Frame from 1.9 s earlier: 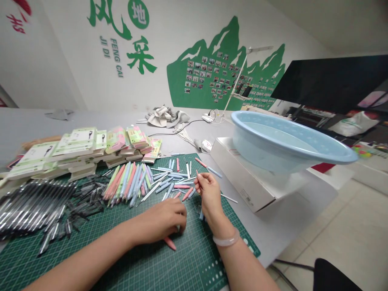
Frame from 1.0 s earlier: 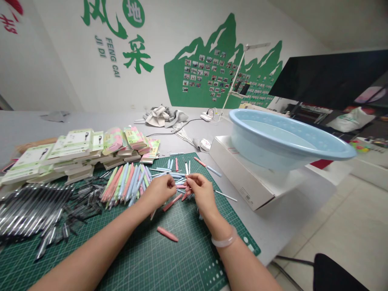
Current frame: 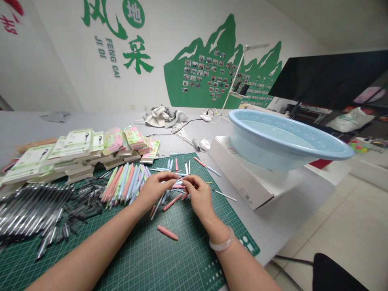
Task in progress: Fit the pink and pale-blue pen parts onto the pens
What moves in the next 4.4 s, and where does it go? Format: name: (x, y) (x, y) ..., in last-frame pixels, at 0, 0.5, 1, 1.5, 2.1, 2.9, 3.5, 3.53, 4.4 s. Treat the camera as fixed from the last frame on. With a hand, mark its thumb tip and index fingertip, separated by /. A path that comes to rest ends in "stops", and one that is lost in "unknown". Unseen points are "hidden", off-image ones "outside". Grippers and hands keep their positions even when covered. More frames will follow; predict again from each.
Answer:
pink pen tube: (170, 204) (170, 204) (168, 207) (170, 195) (171, 198) (178, 189) (179, 192) (179, 192) (178, 187)
white pen refill: hidden hidden hidden hidden hidden hidden (156, 170) (155, 166) (176, 176)
left hand: (177, 180)/(180, 179) (177, 187)/(181, 183) (163, 185)/(166, 178) (164, 179)/(164, 174) (169, 186)/(174, 183) (161, 202)/(158, 201) (163, 180)/(162, 183) (165, 176)/(164, 178) (179, 171)/(178, 176)
right hand: (185, 182)/(182, 182) (180, 187)/(181, 179) (171, 204)/(165, 203) (172, 192)/(171, 191) (172, 192)/(172, 189) (182, 183)/(183, 181) (181, 184)/(181, 181) (181, 185)/(181, 182) (180, 185)/(178, 182)

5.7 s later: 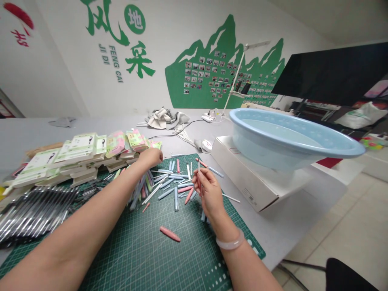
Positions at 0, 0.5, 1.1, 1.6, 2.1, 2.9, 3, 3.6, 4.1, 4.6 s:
tapered pink pen barrel: (170, 234) (170, 234) (170, 234) (170, 234) (170, 234) (170, 234) (170, 234) (170, 234) (173, 226) (176, 162)
pink pen tube: (199, 184) (196, 186) (192, 191) (188, 189) (190, 190) (192, 188) (192, 189) (195, 187) (194, 188) (186, 190)
white pen refill: (199, 166) (195, 167) (188, 173) (186, 170) (187, 173) (190, 170) (190, 170) (194, 168) (192, 169) (184, 172)
left hand: (161, 164)/(162, 163) (155, 176)/(158, 175) (165, 169)/(166, 166) (185, 160)/(184, 157) (188, 170)/(188, 163) (147, 205)/(148, 204) (148, 206)/(148, 205) (164, 195)/(167, 196) (179, 224)/(174, 221) (176, 157)/(175, 157)
right hand: (199, 173)/(196, 173) (196, 175)/(193, 175) (189, 178)/(185, 179) (188, 180)/(184, 180) (189, 180)/(185, 180) (193, 178)/(189, 177) (192, 178)/(188, 177) (196, 175)/(193, 176) (194, 177)/(191, 177) (187, 181)/(183, 181)

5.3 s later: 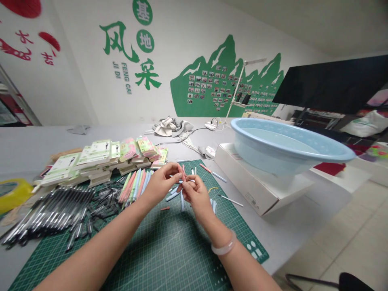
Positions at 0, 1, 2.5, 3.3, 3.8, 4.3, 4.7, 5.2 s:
tapered pink pen barrel: (184, 173) (171, 179) (170, 184) (169, 184) (168, 183) (169, 183) (168, 183) (160, 176)
pink pen tube: (186, 188) (173, 197) (171, 202) (171, 203) (170, 208) (172, 206) (171, 207) (171, 188)
left hand: (183, 175)/(183, 174) (172, 181)/(175, 174) (170, 183)/(174, 183) (169, 183)/(173, 182) (169, 184)/(173, 183) (169, 184)/(173, 182) (169, 183)/(172, 182) (159, 175)/(161, 174)
right hand: (184, 182)/(185, 182) (172, 190)/(172, 194) (169, 195)/(167, 184) (168, 194)/(166, 188) (171, 192)/(162, 195) (173, 189)/(165, 196) (170, 191)/(166, 194) (173, 194)/(167, 190)

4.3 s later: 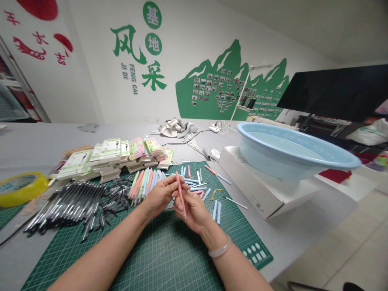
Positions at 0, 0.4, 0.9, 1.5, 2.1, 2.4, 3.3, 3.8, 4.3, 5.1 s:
tapered pink pen barrel: (178, 182) (178, 182) (169, 175) (141, 168) hidden hidden hidden hidden hidden hidden
pink pen tube: (182, 204) (181, 204) (180, 187) hidden hidden hidden hidden hidden hidden hidden
pink pen tube: (210, 170) (210, 170) (210, 170) (210, 170) (210, 170) (210, 170) (211, 167) (210, 173) (210, 182) (220, 188)
tapered pink pen barrel: hidden hidden hidden hidden (201, 198) (201, 198) (183, 190) (178, 192) stops
left hand: (179, 183)/(183, 181) (180, 182)/(182, 181) (168, 174)/(170, 173) (145, 170)/(141, 173) (163, 174)/(163, 175) (197, 194)/(196, 195) (181, 188)/(178, 189) (175, 187)/(178, 187) (174, 205)/(177, 206) (210, 211)/(213, 214)
right hand: (183, 188)/(176, 194) (181, 190)/(176, 192) (184, 192)/(179, 188) (190, 186)/(189, 182) (215, 177)/(215, 175) (217, 178)/(217, 176) (215, 171)/(212, 167) (206, 166)/(206, 166) (210, 180)/(213, 174) (219, 186)/(222, 181)

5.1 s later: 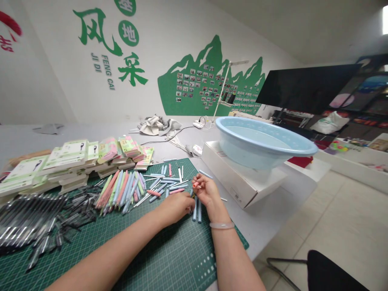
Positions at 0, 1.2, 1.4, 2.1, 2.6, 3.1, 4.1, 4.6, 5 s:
pink pen tube: (198, 185) (184, 198) (184, 198) (184, 197) (184, 197) (179, 201) (173, 203) (171, 201) (170, 192)
left hand: (189, 210)/(192, 213) (173, 185)/(172, 185) (172, 184)/(170, 181) (167, 181)/(167, 180) (167, 181)/(168, 183) (168, 181)/(168, 181) (160, 182)/(161, 182) (161, 182)/(161, 179) (163, 185)/(162, 182)
right hand: (198, 183)/(200, 178) (173, 185)/(173, 185) (173, 185)/(171, 183) (176, 182)/(176, 182) (174, 182)/(174, 185) (170, 185)/(169, 186) (167, 181)/(163, 186) (167, 183)/(164, 187) (171, 182)/(170, 183)

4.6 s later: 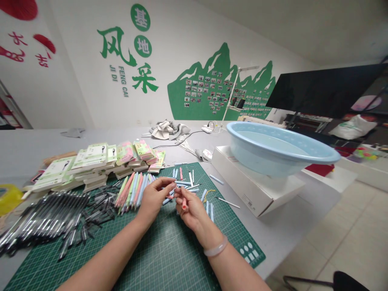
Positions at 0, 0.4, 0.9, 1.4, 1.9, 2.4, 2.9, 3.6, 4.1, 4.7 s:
pink pen tube: (184, 204) (184, 194) (175, 189) (175, 188) (183, 183) (187, 182) (185, 185) (176, 191) (183, 185) (187, 184)
white pen refill: hidden hidden hidden hidden hidden hidden (151, 183) (168, 167) (181, 169) (187, 166)
left hand: (176, 185)/(176, 181) (179, 188)/(178, 185) (171, 182)/(170, 181) (173, 184)/(177, 183) (161, 195)/(160, 197) (154, 198)/(155, 195) (151, 186)/(154, 186) (172, 172)/(171, 173) (177, 172)/(179, 171) (161, 186)/(162, 190)
right hand: (181, 186)/(178, 189) (185, 185)/(184, 186) (179, 189)/(174, 187) (179, 189)/(175, 186) (185, 185)/(181, 181) (189, 182)/(185, 179) (187, 184)/(183, 180) (179, 191)/(175, 186) (187, 185)/(183, 180) (189, 183)/(187, 179)

